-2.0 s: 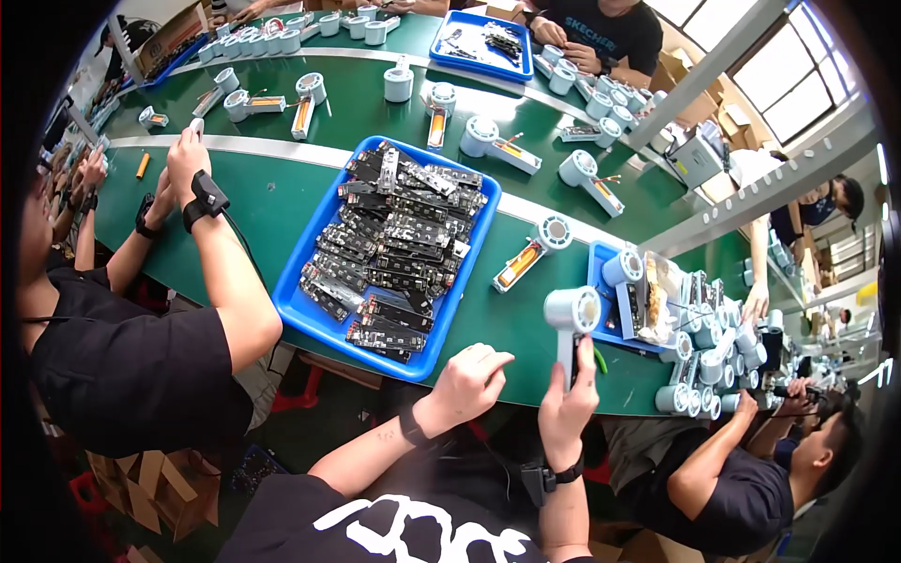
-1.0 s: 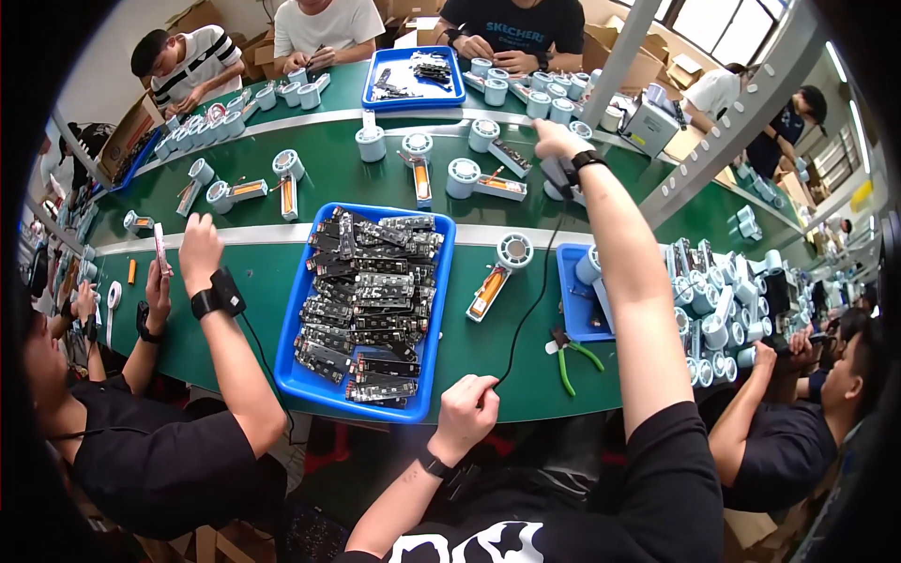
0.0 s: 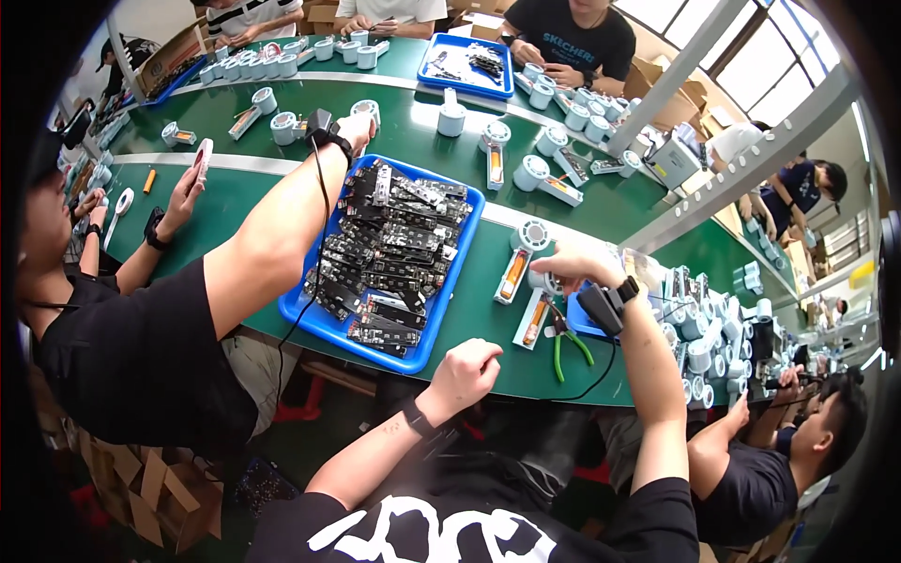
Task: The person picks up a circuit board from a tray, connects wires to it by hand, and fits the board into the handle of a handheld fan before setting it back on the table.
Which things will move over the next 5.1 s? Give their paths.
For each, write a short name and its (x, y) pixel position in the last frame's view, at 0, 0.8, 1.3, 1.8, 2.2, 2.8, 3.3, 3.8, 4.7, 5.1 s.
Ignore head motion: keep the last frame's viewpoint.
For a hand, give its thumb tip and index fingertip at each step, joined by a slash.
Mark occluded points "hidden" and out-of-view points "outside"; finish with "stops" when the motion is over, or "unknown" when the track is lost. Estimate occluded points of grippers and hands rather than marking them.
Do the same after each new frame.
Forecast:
light blue handheld fan with orange battery: (543, 180) (550, 159) (507, 200) (487, 225) (482, 240) (482, 246) (492, 244) stops
narrow black circuit board: hidden hidden hidden hidden hidden hidden (404, 238) (462, 364) (490, 343) (488, 339)
left hand: (489, 354)/(494, 351) (485, 350)/(490, 346) (319, 319)/(327, 304) (301, 259)/(294, 257) (294, 270)/(289, 269) (407, 264)/(408, 246) (401, 247)/(406, 234) (462, 367)/(471, 358) (491, 339)/(505, 348) (488, 334)/(494, 350)
right hand: (524, 264)/(550, 280) (543, 153)/(571, 141) (509, 164)/(550, 189) (483, 186)/(532, 202) (470, 208)/(509, 204) (480, 224)/(491, 206) (483, 265)/(490, 241) (519, 328)/(539, 314) (563, 303)/(564, 297) (560, 315)/(559, 305)

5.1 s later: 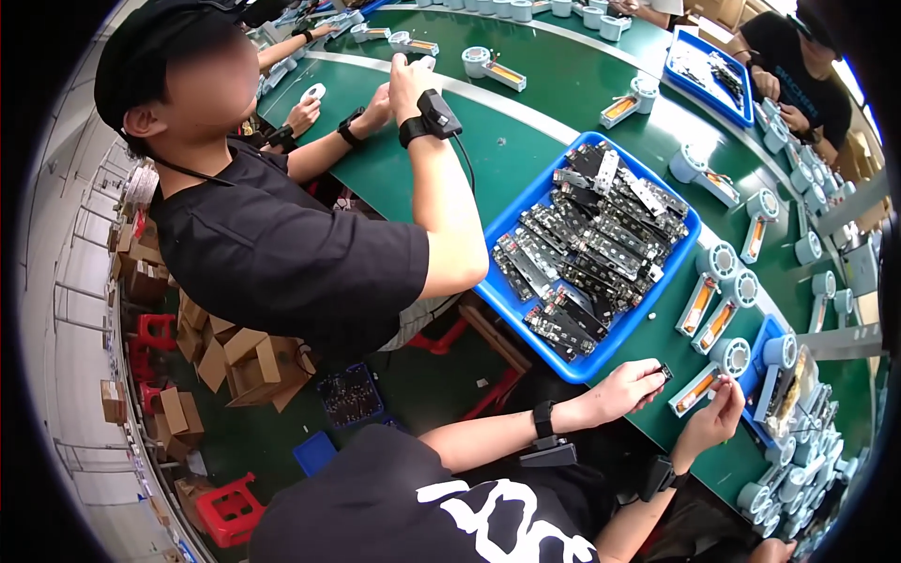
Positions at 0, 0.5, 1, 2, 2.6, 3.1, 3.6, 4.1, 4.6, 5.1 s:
narrow black circuit board: (657, 379) (653, 398) (652, 410) (627, 413) (627, 408) (629, 384) (664, 378) (667, 368) (658, 365) (661, 386)
left hand: (660, 375)/(656, 392) (665, 412)/(656, 401) (660, 419)/(656, 405) (645, 421)/(646, 414) (646, 415)/(644, 410) (650, 395)/(656, 372) (683, 389)/(687, 374) (689, 378)/(688, 378) (682, 377)/(681, 375) (687, 368)/(699, 353)
right hand: (723, 387)/(727, 377) (708, 409)/(714, 399) (704, 408)/(712, 402) (687, 432)/(705, 425) (699, 426)/(705, 419) (703, 407)/(709, 396) (697, 386)/(703, 380) (687, 387)/(695, 383) stops

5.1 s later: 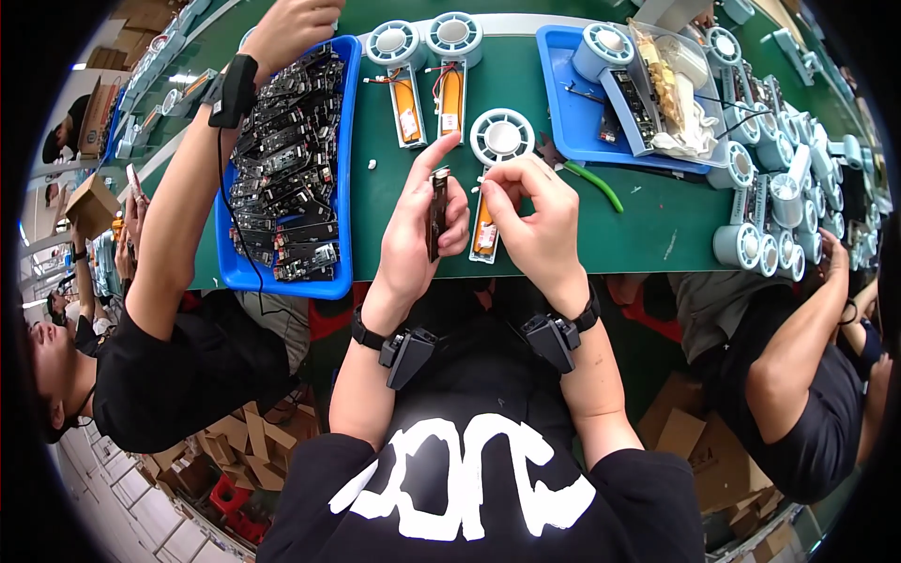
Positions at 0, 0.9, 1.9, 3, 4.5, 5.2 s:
narrow black circuit board: (436, 214) (465, 198) (468, 200) (479, 205) (559, 212) (593, 219)
left hand: (445, 170)/(465, 138) (471, 192)/(483, 170) (468, 195)/(483, 172) (471, 210)/(486, 174) (501, 241)/(508, 196) (533, 213)/(537, 198)
right hand: (487, 186)/(493, 180) (491, 187)/(497, 183) (489, 190)/(493, 186) (489, 195)/(493, 185) (552, 247)/(577, 186) (595, 221)/(596, 170)

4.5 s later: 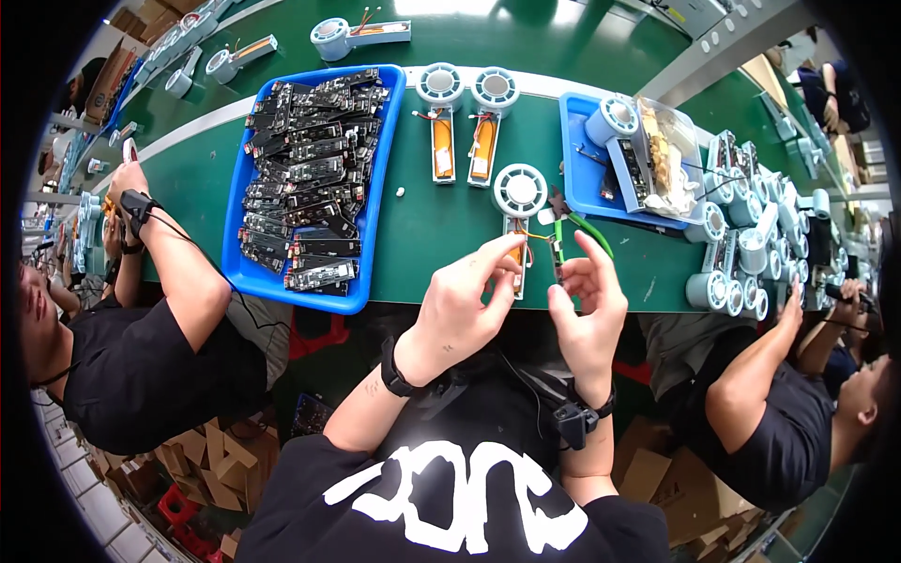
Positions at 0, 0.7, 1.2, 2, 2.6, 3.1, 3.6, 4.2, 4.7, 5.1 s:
narrow black circuit board: (559, 253) (585, 262) (566, 276) (555, 271) (562, 269) (560, 270) (555, 267) (554, 256) (548, 255) (544, 257)
left hand: (508, 276)/(520, 236) (536, 254)/(542, 241) (534, 248)/(542, 227) (529, 239)/(533, 224) (480, 210)/(477, 196) (535, 236)/(547, 221) (533, 240)/(550, 224) (529, 241)/(538, 228) (527, 241)/(532, 233) (516, 247)/(527, 234)
right hand: (550, 283)/(575, 232) (587, 263)/(589, 220) (573, 277)/(570, 230) (561, 272)/(557, 226) (568, 268)/(563, 223) (564, 271)/(560, 226) (553, 261)/(555, 227) (548, 263)/(555, 228) (541, 265)/(549, 229) (534, 272)/(546, 236)

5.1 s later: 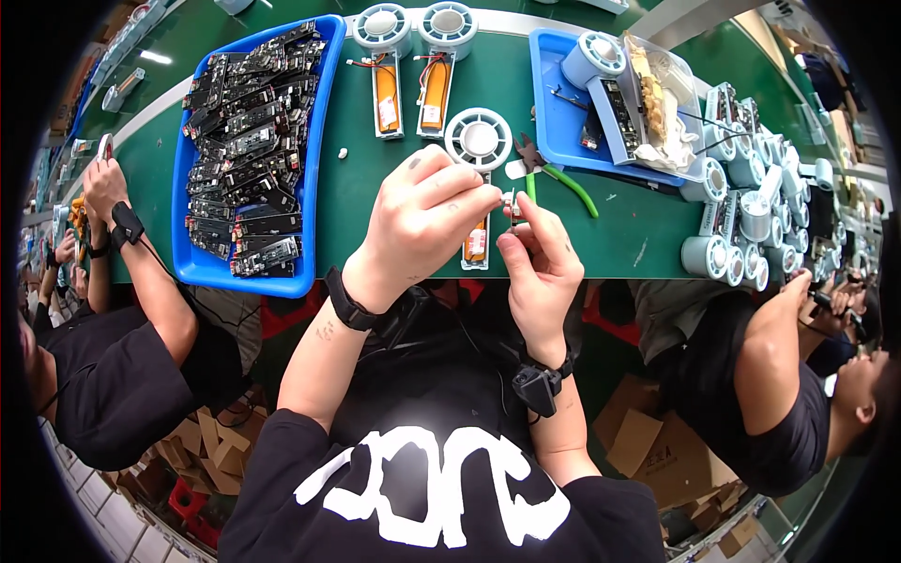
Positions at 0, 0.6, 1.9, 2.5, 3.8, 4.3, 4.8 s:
narrow black circuit board: (514, 218) (509, 219) (520, 200) (512, 202) (525, 193) (519, 208) (517, 210)
right hand: (503, 236)/(515, 194) (486, 241)/(510, 195) (525, 218)/(519, 183) (516, 218)/(506, 181) (521, 197)/(525, 161) (510, 225)/(523, 183) (510, 230)/(516, 187)

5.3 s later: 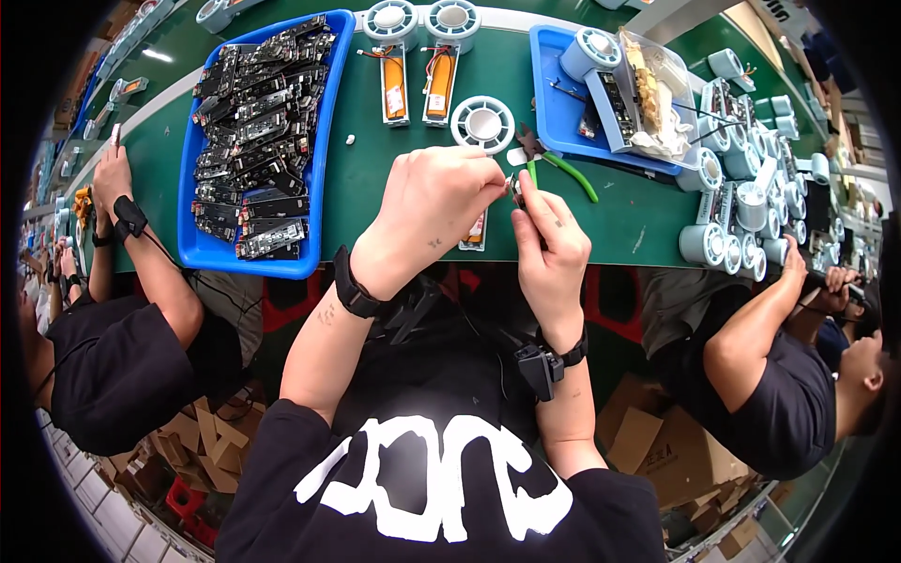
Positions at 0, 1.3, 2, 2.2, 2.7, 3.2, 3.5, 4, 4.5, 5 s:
narrow black circuit board: (518, 196) (517, 200) (515, 196) (518, 191) (522, 194) (509, 179) (505, 178) (508, 179) (503, 177) (511, 176)
left hand: (496, 189)/(491, 181) (493, 193)/(486, 183) (490, 189)/(490, 179) (492, 186)/(494, 172) (478, 181)/(473, 165) (470, 169)/(469, 155) (471, 164)/(469, 155) (471, 163)/(469, 156) (461, 185)/(476, 159) (466, 190)/(477, 159)
right hand: (519, 210)/(520, 170) (521, 213)/(510, 173) (521, 207)/(507, 169) (520, 205)/(508, 168) (523, 193)/(512, 168) (511, 186)/(504, 156) (504, 189)/(503, 156) (511, 185)/(511, 154) (503, 188)/(506, 158) (507, 187)/(511, 152)

